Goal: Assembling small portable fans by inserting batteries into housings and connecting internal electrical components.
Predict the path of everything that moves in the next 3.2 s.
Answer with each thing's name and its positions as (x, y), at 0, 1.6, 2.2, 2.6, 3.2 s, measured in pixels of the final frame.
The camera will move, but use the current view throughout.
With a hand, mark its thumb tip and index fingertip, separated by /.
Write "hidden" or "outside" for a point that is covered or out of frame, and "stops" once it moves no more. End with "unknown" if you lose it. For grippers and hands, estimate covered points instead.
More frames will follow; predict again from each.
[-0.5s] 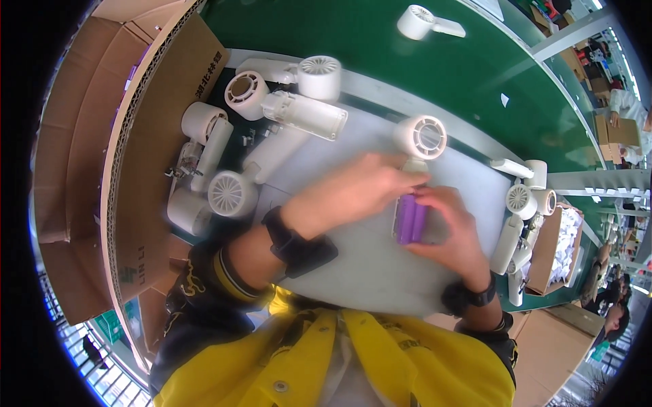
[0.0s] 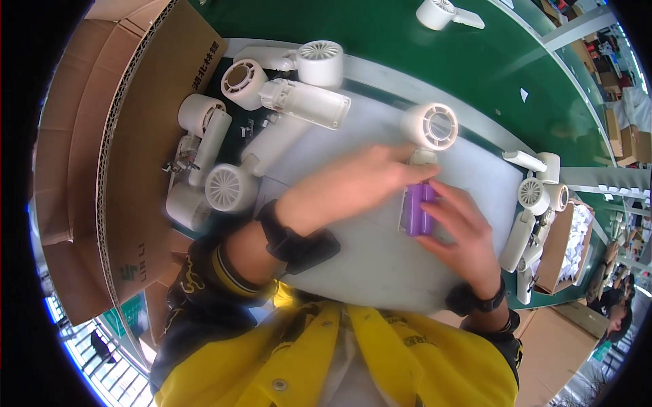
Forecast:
white fan housing: (425, 155) (433, 164) (439, 11) hidden hidden
purple battery pack: (419, 209) (422, 208) (438, 30) hidden hidden
left hand: (402, 182)/(437, 167) (416, 203)/(447, 170) (440, 170)/(451, 155) (451, 174)/(453, 173) (474, 144)/(470, 135)
right hand: (422, 236)/(425, 206) (419, 220)/(423, 186) (429, 74)/(427, 35) outside (468, 45)/(479, 39)

